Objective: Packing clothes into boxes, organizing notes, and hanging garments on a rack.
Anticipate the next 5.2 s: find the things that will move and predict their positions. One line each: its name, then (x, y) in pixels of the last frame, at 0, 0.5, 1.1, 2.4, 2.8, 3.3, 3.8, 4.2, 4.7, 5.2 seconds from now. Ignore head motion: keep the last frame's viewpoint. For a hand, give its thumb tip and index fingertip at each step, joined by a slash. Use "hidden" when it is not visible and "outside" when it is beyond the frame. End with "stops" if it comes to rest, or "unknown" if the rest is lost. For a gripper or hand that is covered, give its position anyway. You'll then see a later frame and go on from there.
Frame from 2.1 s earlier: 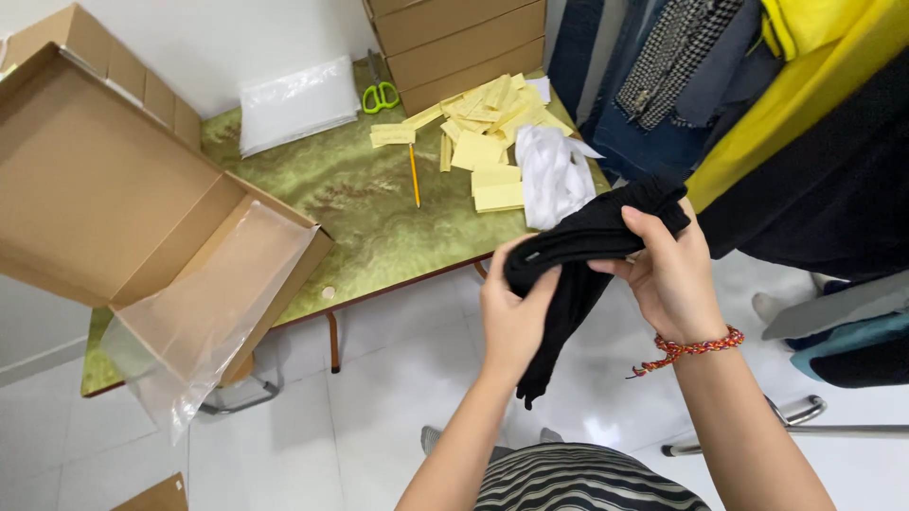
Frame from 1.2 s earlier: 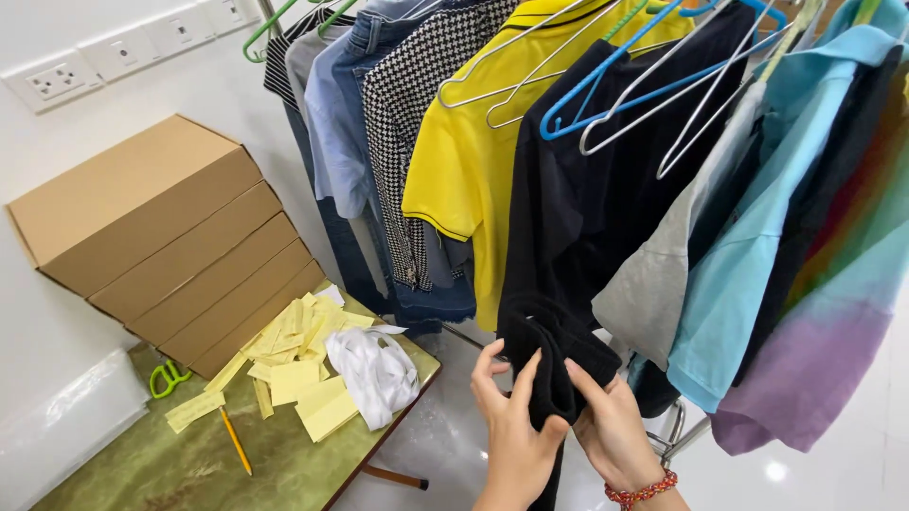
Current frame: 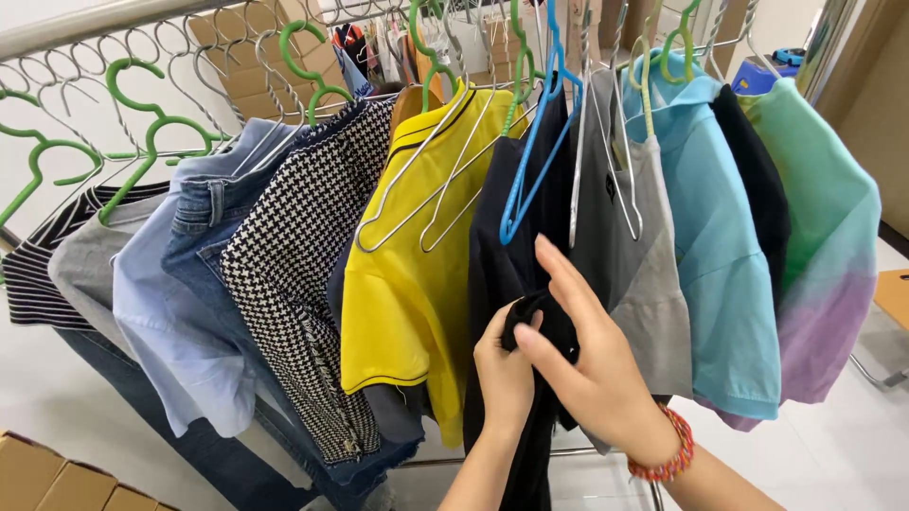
black drawstring pants: (543, 376) (536, 366) (559, 373) outside outside (655, 499) (651, 505) outside outside outside
blue plastic hanger: (540, 142) (555, 136) (587, 139) (739, 389) (834, 390) (858, 399) (745, 405) (842, 428) (819, 475) (735, 501)
left hand: (539, 324)/(534, 305) (524, 305)/(519, 292) (533, 308)/(535, 318) (687, 455)/(676, 453) (654, 430)/(641, 432) (686, 410)/(673, 408) (643, 418)/(625, 395) (608, 437)/(616, 397) (630, 448)/(604, 429) (618, 458)/(609, 445)
right hand: (524, 337)/(537, 252) (522, 200)/(562, 164) (579, 271)/(575, 220) (857, 375)/(806, 357) outside outside (835, 405)/(838, 426) (895, 383)/(898, 409) (812, 433)/(815, 446) (746, 472)/(696, 459)

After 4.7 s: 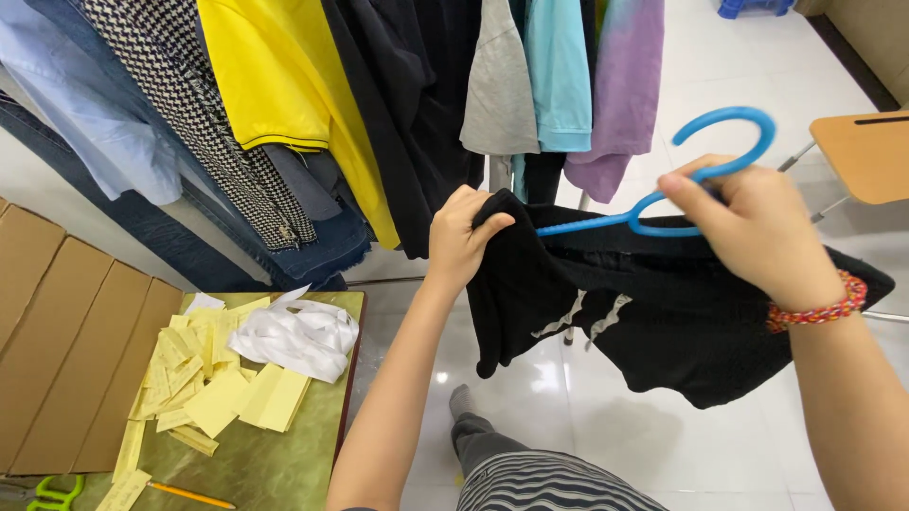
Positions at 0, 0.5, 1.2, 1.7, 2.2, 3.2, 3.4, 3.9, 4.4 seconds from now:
black drawstring pants: (646, 298) (598, 334) (533, 280) (490, 243) (456, 217) (445, 72) (450, 77) (410, 57) (386, 148)
blue plastic hanger: (660, 216) (581, 238) (516, 143) (462, 121) outside outside outside outside hidden
left hand: (516, 217)/(503, 211) (510, 231)/(504, 221) (468, 131)/(474, 118) (404, 2)/outside (389, 33)/outside (386, 70)/(375, 17) (388, 64)/(374, 9) (402, 127)/(387, 86) (369, 321)/(364, 299)
right hand: (670, 187)/(678, 204) (599, 219)/(565, 217) (628, 270)/(580, 247) (555, 276)/(550, 274) (438, 149)/(424, 121) outside outside (354, 70)/outside (422, 316)/(402, 280)

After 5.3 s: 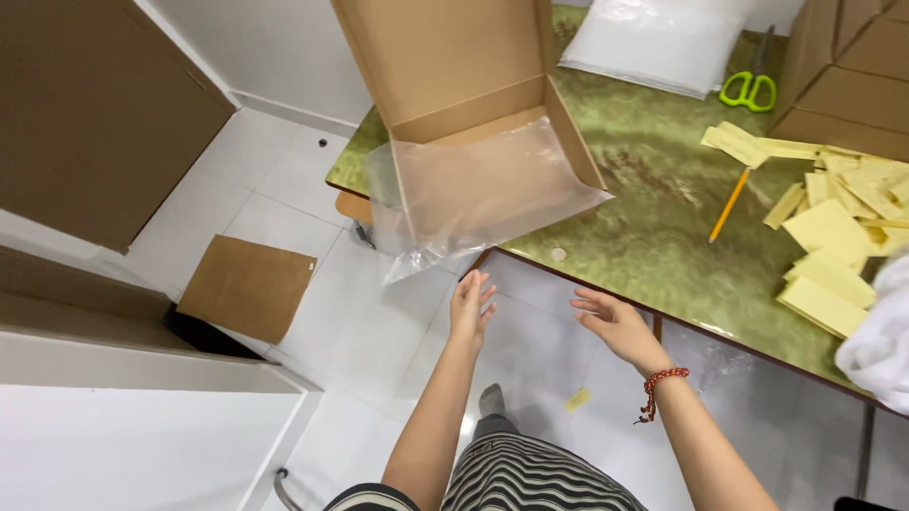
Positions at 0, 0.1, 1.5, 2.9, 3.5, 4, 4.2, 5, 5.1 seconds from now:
clear plastic zip bag: (480, 196) (480, 196) (482, 231) (514, 200) (532, 230) (474, 207) (474, 212) (453, 215) (450, 212)
left hand: (477, 270)/(474, 273) (432, 260)/(440, 267) (363, 220)/(377, 226) (463, 148)/(454, 122) (460, 127)/(467, 123) (457, 126)/(458, 131) (447, 123)/(449, 131) (427, 121)/(430, 133) (427, 121)/(429, 132)
right hand: (580, 320)/(575, 291) (549, 279)/(551, 269) (603, 223)/(599, 231) (589, 186)/(582, 192) (629, 168)/(607, 156) (463, 118)/(456, 128) (458, 120)/(457, 134) (441, 126)/(446, 146) (438, 124)/(448, 150)

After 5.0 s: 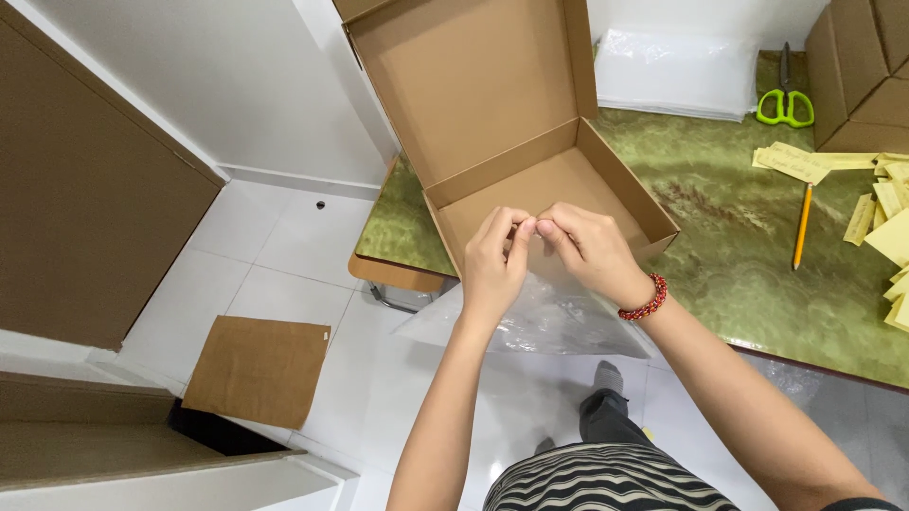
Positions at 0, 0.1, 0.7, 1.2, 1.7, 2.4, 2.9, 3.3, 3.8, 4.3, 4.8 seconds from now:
clear plastic zip bag: (547, 309) (543, 308) (547, 315) (500, 288) (512, 293) (506, 299) (517, 272) (507, 272) (522, 293) (503, 285) (520, 258)
left hand: (531, 222)/(533, 233) (532, 222)/(534, 233) (529, 220)/(535, 231) (377, 184)/(387, 193) (381, 240)/(392, 246) (387, 268)/(386, 271) (442, 316)/(450, 316) (433, 312)/(446, 318) (435, 319)/(439, 314) (404, 297)/(414, 290) (385, 250)/(401, 257)
right hand: (542, 222)/(546, 242) (542, 222)/(551, 248) (543, 221)/(538, 240) (601, 249)/(605, 257) (662, 221)/(658, 220) (551, 199)/(555, 208) (541, 164)/(538, 179) (594, 220)/(599, 221) (599, 234)/(609, 269) (610, 251)/(598, 259) (666, 180)/(645, 178)

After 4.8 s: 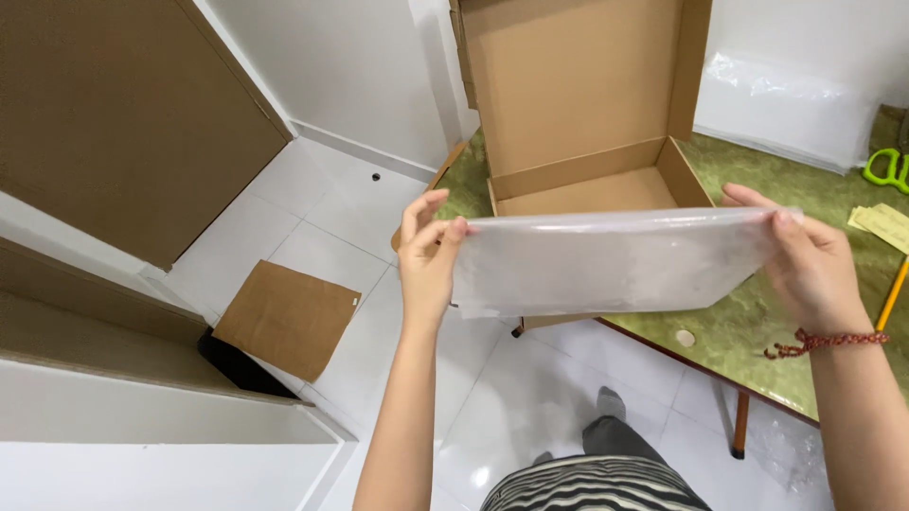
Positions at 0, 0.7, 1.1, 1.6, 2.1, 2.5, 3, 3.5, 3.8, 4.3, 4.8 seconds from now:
clear plastic zip bag: (596, 263) (591, 248) (602, 254) (585, 265) (564, 271) (561, 270) (554, 291) (539, 298) (539, 296) (557, 297) (760, 254)
left hand: (465, 222)/(477, 234) (471, 213)/(485, 208) (485, 219)/(491, 215) (474, 226)/(478, 211) (475, 272)/(478, 282) (477, 301)/(475, 309) (473, 308)/(470, 315) (456, 325)/(456, 331) (454, 328)/(455, 332) (478, 319)/(458, 308) (629, 262)/(624, 232)
right hand: (775, 217)/(750, 210) (786, 183)/(717, 208) (757, 212)/(743, 203) (698, 209)/(685, 199) (645, 225)/(645, 216) (657, 236)/(669, 219) (644, 328)/(659, 307) (629, 336)/(635, 317) (630, 315)/(633, 320) (646, 329)/(642, 319) (869, 325)/(864, 307)

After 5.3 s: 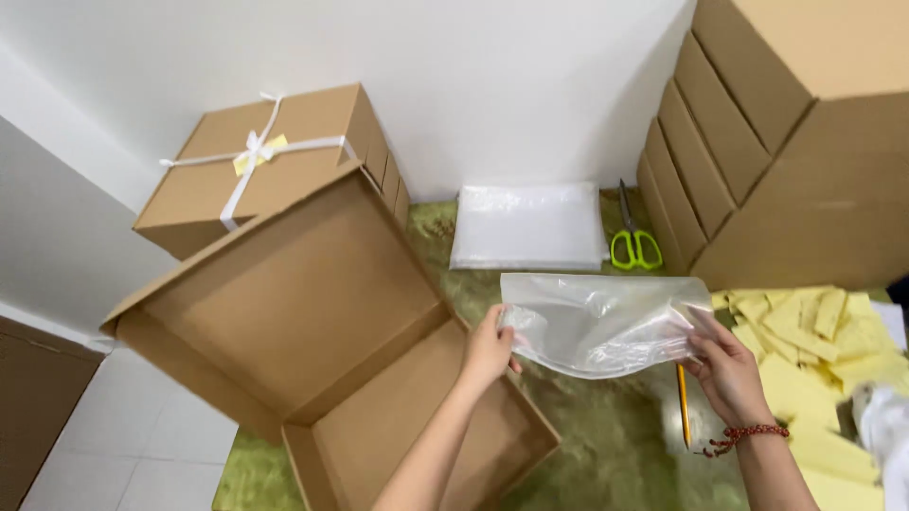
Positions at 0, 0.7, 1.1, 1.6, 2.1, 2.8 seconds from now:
clear plastic zip bag: (604, 322) (547, 217) (538, 209) stops
left hand: (507, 333)/(510, 310) (495, 260)/(474, 283) (491, 246)/(475, 264) (507, 261)/(495, 271) (534, 280)/(527, 272) (363, 473)/(326, 452)
right hand: (696, 341)/(693, 310) (625, 249)/(630, 243) (608, 231)/(620, 224) (609, 244)/(625, 228) (623, 247)/(622, 246) (438, 239)/(445, 230)

